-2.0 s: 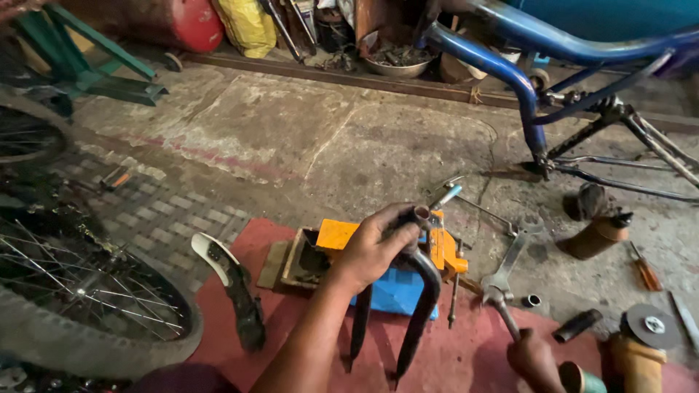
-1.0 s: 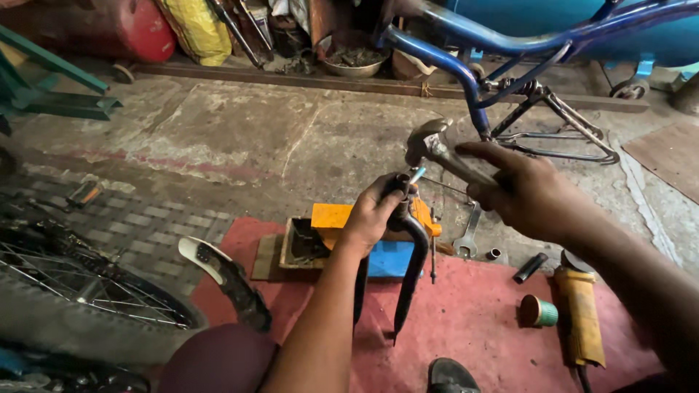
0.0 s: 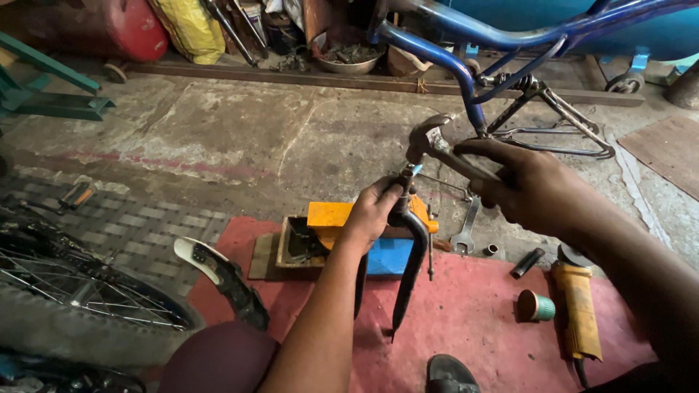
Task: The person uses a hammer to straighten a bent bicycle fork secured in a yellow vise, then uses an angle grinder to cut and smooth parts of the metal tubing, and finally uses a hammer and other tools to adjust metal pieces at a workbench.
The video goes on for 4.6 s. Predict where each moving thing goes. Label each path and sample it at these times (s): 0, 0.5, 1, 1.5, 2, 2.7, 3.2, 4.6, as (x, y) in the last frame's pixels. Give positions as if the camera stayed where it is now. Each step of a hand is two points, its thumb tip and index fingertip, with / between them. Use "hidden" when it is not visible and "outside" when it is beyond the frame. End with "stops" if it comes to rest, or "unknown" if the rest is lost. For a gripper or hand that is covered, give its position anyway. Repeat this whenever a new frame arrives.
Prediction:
steel claw hammer: (473, 170) (476, 129) (468, 161) (462, 174) (449, 180) (476, 123) (479, 146) (415, 162)
right hand: (470, 188)/(462, 147) (475, 160)/(471, 122) (452, 181)/(443, 152) (445, 179)/(435, 143) (440, 188)/(428, 153) (474, 151)/(466, 115) (471, 170)/(461, 138) (410, 181)/(424, 166)

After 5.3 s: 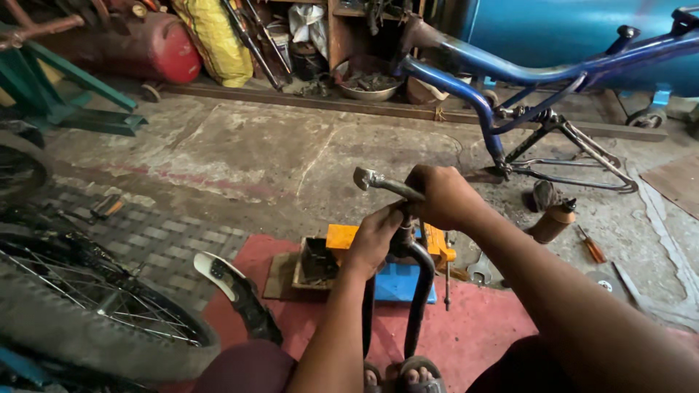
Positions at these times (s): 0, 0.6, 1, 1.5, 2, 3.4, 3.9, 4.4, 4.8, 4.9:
black bicycle fork: (403, 248) (408, 242) stops
steel claw hammer: (406, 191) (427, 178) (456, 175) (465, 192) (458, 189) (457, 187) (474, 143) (456, 184) (454, 184) (462, 153)
left hand: (401, 213)/(411, 213) (408, 211)/(418, 210) (413, 210)/(421, 208) (411, 207)/(420, 204) stops
right hand: (409, 207)/(414, 190) (431, 198)/(434, 187) (447, 192)/(453, 162) (460, 205)/(449, 170) (450, 197)/(433, 162) (453, 203)/(439, 170) (459, 166)/(448, 138) (444, 192)/(429, 165) (438, 188)/(424, 157) (457, 167)/(451, 142)

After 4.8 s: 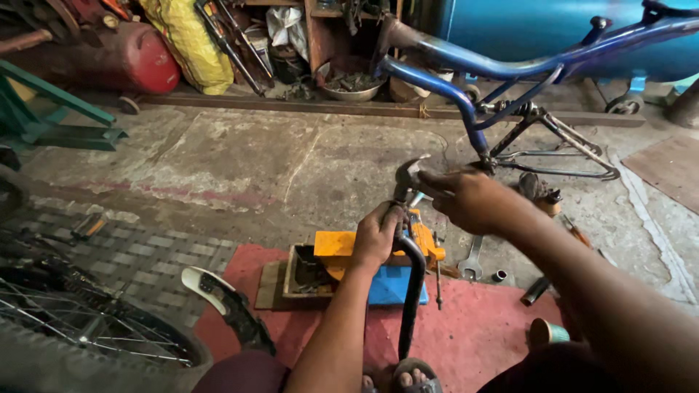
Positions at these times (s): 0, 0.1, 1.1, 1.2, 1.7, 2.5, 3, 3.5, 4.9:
black bicycle fork: (402, 242) (399, 245) (407, 244) (407, 243) (409, 246) (342, 255) (330, 239) stops
steel claw hammer: (439, 192) (446, 158) (456, 174) (456, 172) (459, 180) (507, 284) (482, 231) stops
short metal tube: hidden hidden hidden hidden hidden hidden (389, 205) (407, 220) (412, 219)
left hand: (397, 209)/(402, 213) (395, 210)/(400, 215) (402, 208)/(413, 200) (403, 206)/(414, 201) (414, 213)/(416, 204) (337, 207)/(330, 203) (397, 206)/(390, 196) (402, 217)/(400, 212) (417, 223)/(406, 213)
right hand: (424, 195)/(408, 164) (442, 172)/(435, 146) (447, 184)/(455, 175) (448, 183)/(456, 176) (452, 190)/(459, 176) (495, 309)/(504, 307) (476, 273)/(482, 264) (418, 227)/(417, 217) (421, 216)/(418, 206)

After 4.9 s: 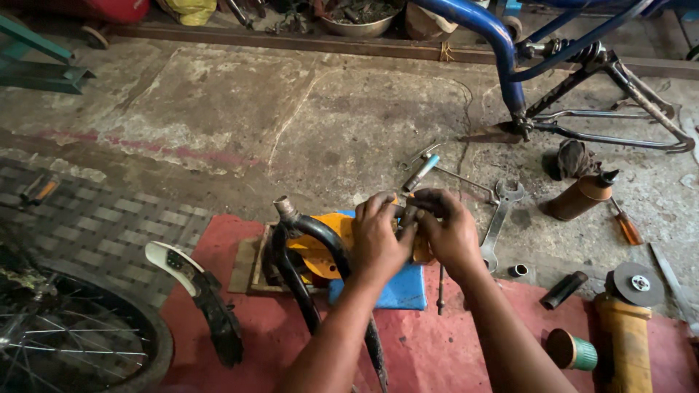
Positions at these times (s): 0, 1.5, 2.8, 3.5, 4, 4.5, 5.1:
right hand: (421, 213)/(417, 198) (436, 277)/(430, 281) (437, 231)/(427, 224) (442, 199)/(435, 189) (433, 209)/(426, 207) (432, 261)/(420, 241) (429, 263)/(419, 253)

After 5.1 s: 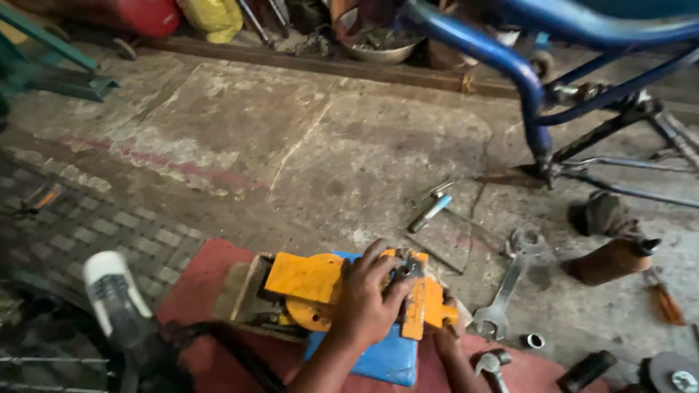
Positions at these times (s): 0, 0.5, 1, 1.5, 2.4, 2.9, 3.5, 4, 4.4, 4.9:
short metal tube: (400, 273) (404, 270) (397, 258) (401, 269) (407, 275) stops
yellow bench vise: (355, 290) (357, 289) (353, 283) (357, 283) (361, 301) (335, 340) stops
yellow angle grinder: (666, 382) (666, 382) (666, 382) (666, 382) (666, 382) outside outside hidden hidden outside
left hand: (411, 280)/(400, 263) (418, 277)/(405, 258) (414, 270)/(401, 252) (433, 284)/(382, 230) (430, 277)/(381, 232) (561, 346)/(523, 290) outside/(510, 369) outside outside outside
right hand: (438, 315)/(428, 301) (437, 307)/(429, 302) (456, 312)/(449, 349) (453, 328)/(448, 336) (595, 331)/(609, 336) (607, 352)/(655, 338) outside/(566, 353) outside/(652, 381) outside/(655, 380) outside/(634, 368)

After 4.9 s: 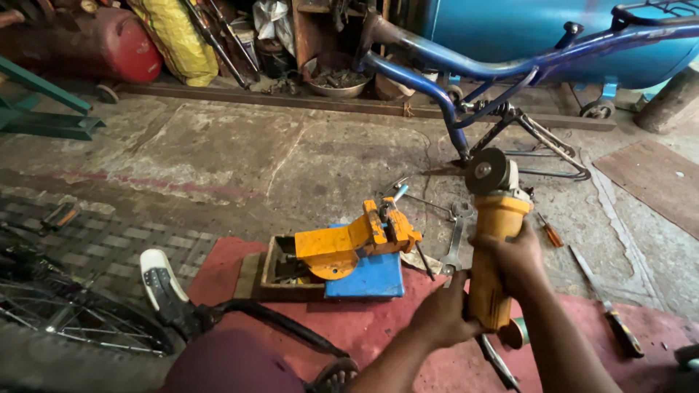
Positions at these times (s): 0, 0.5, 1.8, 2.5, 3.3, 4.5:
yellow bench vise: (352, 239) (359, 231) (365, 233) stops
yellow angle grinder: (497, 231) (468, 242) (455, 233) (454, 233) (454, 234) (458, 227)
left hand: (491, 325)/(469, 270) (354, 257)/(335, 227) (365, 263)/(343, 235) stops
right hand: (475, 237)/(503, 217) (447, 249)/(474, 218) (433, 240)/(446, 205) (432, 240)/(446, 205) (436, 245)/(449, 206) (436, 236)/(450, 202)

